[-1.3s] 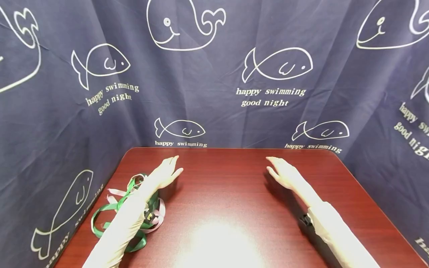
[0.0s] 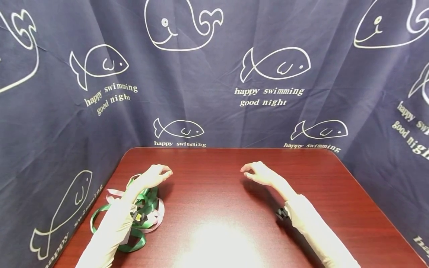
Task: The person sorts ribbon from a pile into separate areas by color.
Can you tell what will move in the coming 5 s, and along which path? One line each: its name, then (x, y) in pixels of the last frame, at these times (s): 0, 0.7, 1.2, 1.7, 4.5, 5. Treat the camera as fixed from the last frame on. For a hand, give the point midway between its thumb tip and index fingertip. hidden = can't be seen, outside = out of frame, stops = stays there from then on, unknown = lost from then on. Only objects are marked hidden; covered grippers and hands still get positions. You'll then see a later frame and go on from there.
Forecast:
light green ribbon: (139, 208) (139, 208) (139, 208) (139, 208) (236, 169) (232, 168)
left hand: (174, 174) (162, 184) (148, 194) (146, 197) unknown
right hand: (248, 173) (235, 179) (229, 182) (220, 185) (254, 172) (271, 174)

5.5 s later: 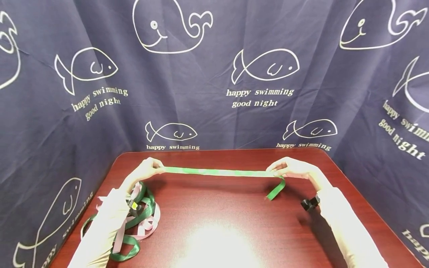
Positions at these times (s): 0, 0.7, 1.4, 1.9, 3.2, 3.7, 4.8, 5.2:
right hand: (276, 175) (288, 175) (295, 178) (302, 169) (302, 163) (300, 167) (286, 167) (276, 168)

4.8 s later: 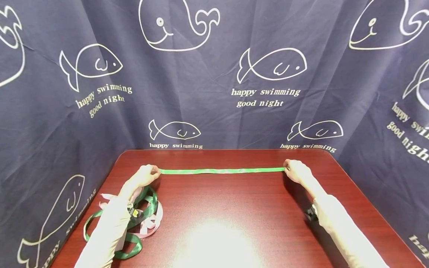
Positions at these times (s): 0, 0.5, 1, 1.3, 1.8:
left hand: (162, 175) (161, 179) (161, 187) (158, 189) (153, 192)
right hand: (290, 168) (281, 169) (268, 173) (261, 175) (250, 179)

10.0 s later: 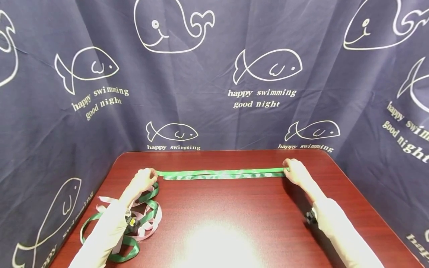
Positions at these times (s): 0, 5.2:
dark green ribbon: (151, 204) (225, 188)
right hand: (290, 168) (266, 192)

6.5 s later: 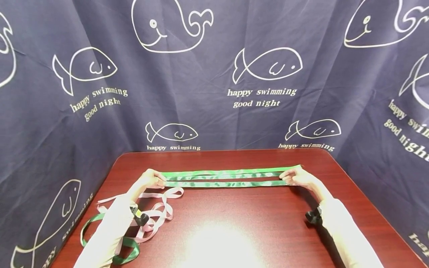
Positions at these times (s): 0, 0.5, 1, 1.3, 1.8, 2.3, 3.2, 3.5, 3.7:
left hand: (169, 184) (167, 186) (167, 184) (167, 184) (162, 182) (157, 183) (160, 180) (159, 181) (158, 184)
right hand: (289, 181) (290, 176) (291, 177) (291, 177) (293, 172) (288, 168) (278, 169) (276, 170) (272, 173)

